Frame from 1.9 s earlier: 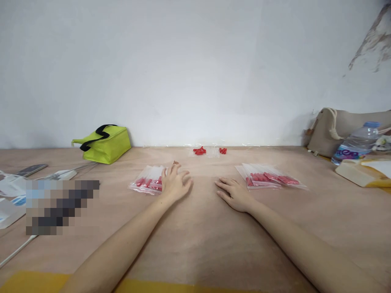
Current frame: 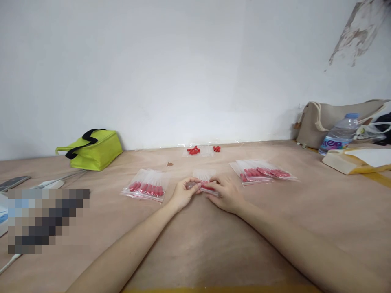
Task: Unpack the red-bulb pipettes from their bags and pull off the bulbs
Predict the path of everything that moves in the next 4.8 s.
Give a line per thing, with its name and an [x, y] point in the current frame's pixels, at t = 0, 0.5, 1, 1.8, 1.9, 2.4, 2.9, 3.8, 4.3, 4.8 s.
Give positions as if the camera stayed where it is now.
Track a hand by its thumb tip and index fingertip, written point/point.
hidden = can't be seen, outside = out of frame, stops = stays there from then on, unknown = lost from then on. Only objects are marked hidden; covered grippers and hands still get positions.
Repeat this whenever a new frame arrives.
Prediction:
left hand: [202, 184]/[201, 182] [203, 191]/[206, 192] [203, 192]/[202, 193] [199, 191]/[205, 190] [200, 191]/[204, 191] [203, 190]/[204, 191] [206, 199]/[208, 197] [198, 194]/[197, 184] [199, 194]/[197, 184] [199, 194]/[202, 184]
right hand: [209, 195]/[204, 187] [211, 189]/[212, 192] [208, 191]/[204, 190] [207, 189]/[207, 192] [207, 189]/[206, 191] [207, 188]/[206, 190] [215, 191]/[213, 191] [212, 190]/[212, 189] [212, 195]/[210, 187] [210, 196]/[212, 189]

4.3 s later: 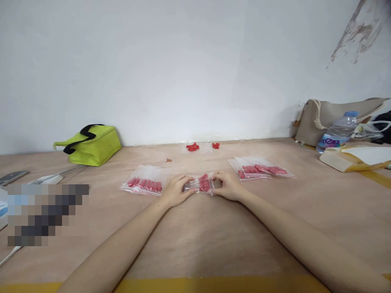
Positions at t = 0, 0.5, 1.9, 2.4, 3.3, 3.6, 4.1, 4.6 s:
clear zip bag: [200, 184] [199, 184] [199, 184] [199, 185] [199, 184] [199, 184] [195, 178] [195, 178]
bunch of red-bulb pipettes: [202, 186] [202, 187] [203, 187] [205, 187] [215, 187] [217, 184] [241, 157] [227, 171]
bunch of red-bulb pipettes: hidden hidden [201, 180] [201, 181] [200, 180] [200, 179] [193, 175] [193, 175]
left hand: [197, 190]/[195, 180] [197, 190]/[200, 180] [197, 189]/[201, 179] [198, 189]/[201, 180] [197, 189]/[200, 179] [196, 188]/[199, 178] [192, 183]/[192, 175] [192, 183]/[192, 175]
right hand: [210, 191]/[208, 183] [208, 192]/[210, 185] [208, 192]/[210, 186] [211, 193]/[212, 187] [219, 192]/[215, 185] [219, 190]/[216, 186] [236, 157]/[237, 156] [223, 177]/[221, 173]

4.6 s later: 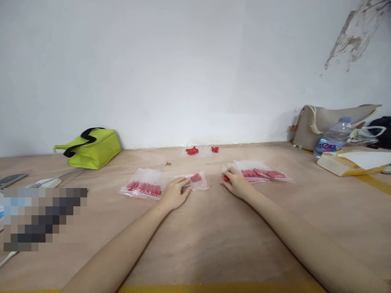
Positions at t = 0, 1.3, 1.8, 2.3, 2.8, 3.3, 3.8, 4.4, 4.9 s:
clear zip bag: [195, 181] [197, 184] [197, 184] [198, 191] [198, 191] [200, 190] [197, 186] [193, 184] [192, 184]
bunch of red-bulb pipettes: [193, 179] [197, 181] [197, 181] [199, 187] [201, 191] [208, 193] [213, 187] [222, 179] [218, 176]
left hand: [191, 187]/[191, 179] [194, 190]/[196, 181] [193, 188]/[193, 176] [195, 190]/[198, 182] [196, 196]/[199, 182] [195, 194]/[196, 182] stops
right hand: [222, 181]/[221, 176] [216, 185]/[213, 174] [220, 180]/[220, 177] [208, 192]/[208, 188] [206, 198]/[209, 189] [212, 196]/[216, 192] [217, 189]/[216, 187] [222, 177]/[213, 173] [218, 184]/[213, 181]

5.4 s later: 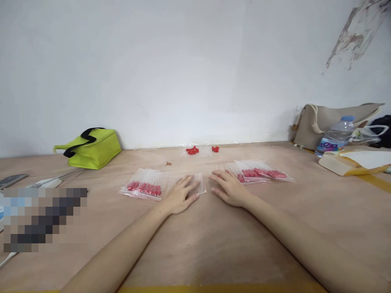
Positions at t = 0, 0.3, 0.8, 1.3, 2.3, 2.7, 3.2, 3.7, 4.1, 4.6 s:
clear zip bag: [193, 184] [191, 185] [179, 184] [157, 175] [162, 177] stops
clear zip bag: [151, 184] [151, 184] [151, 184] [151, 184] [183, 203] [201, 181] [199, 182] [196, 181] [195, 183] [204, 195]
left hand: [197, 195]/[199, 183] [188, 182]/[190, 177] [175, 179]/[173, 181] [157, 171]/[155, 171] [176, 207]/[176, 210] [207, 192]/[202, 196] [207, 197]/[201, 198] [206, 192]/[209, 190] [202, 189]/[205, 192] [199, 191]/[201, 184]
right hand: [214, 190]/[208, 179] [206, 207]/[199, 195] [208, 202]/[203, 196] [208, 202]/[204, 196] [211, 199]/[206, 197] [213, 191]/[210, 185] [212, 191]/[208, 193] [212, 190]/[208, 194] [208, 195]/[206, 198] [217, 192]/[216, 195]

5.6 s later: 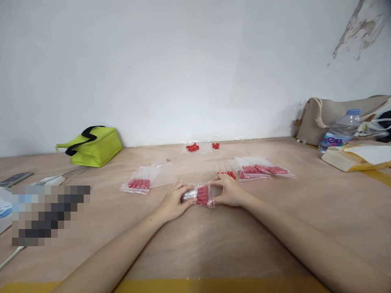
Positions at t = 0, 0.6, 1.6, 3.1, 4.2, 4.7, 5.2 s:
bunch of red-bulb pipettes: [200, 192] [199, 191] [203, 190] [210, 189] [214, 166] [205, 173] [212, 172]
left hand: [195, 198]/[196, 189] [195, 197]/[195, 189] [195, 196]/[194, 188] [196, 198]/[195, 188] [195, 199]/[195, 189] [205, 164]/[207, 168] [209, 166]/[209, 165]
right hand: [209, 203]/[207, 187] [207, 203]/[205, 192] [206, 200]/[207, 191] [209, 197]/[211, 192] [216, 170]/[207, 169] [218, 174]/[206, 167] [227, 171]/[224, 170]

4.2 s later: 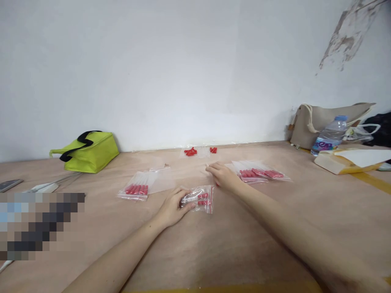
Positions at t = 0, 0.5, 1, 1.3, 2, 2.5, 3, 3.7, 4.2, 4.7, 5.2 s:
clear zip bag: [197, 199] [196, 200] [196, 200] [198, 198] [198, 200] [197, 203] [199, 202] [189, 194] [164, 179] [163, 176] [163, 179]
bunch of red-bulb pipettes: [213, 171] [204, 178] [211, 177] [209, 177] [209, 177] [209, 177] [209, 177] [209, 177] hidden hidden hidden
pair of red-bulb pipettes: [199, 200] [199, 201] [199, 201] [198, 200] [201, 202] [208, 204] [215, 188] [213, 169] [200, 179] stops
left hand: [194, 204]/[194, 194] [204, 169]/[206, 173] [208, 171]/[207, 170] [196, 196]/[199, 185] [197, 208]/[197, 187] [197, 209]/[184, 186] [194, 204]/[183, 186] [180, 193]/[175, 195] [157, 181]/[153, 171] [179, 186]/[179, 180] [198, 181]/[202, 177]
right hand: [215, 175]/[206, 174] [216, 179]/[205, 172] [226, 176]/[222, 174] [211, 198]/[210, 197] [210, 207]/[207, 203] [214, 209]/[211, 204] [219, 190]/[215, 187] [219, 172]/[213, 168] [197, 183]/[197, 184] [204, 183]/[201, 182] [206, 185]/[201, 181]

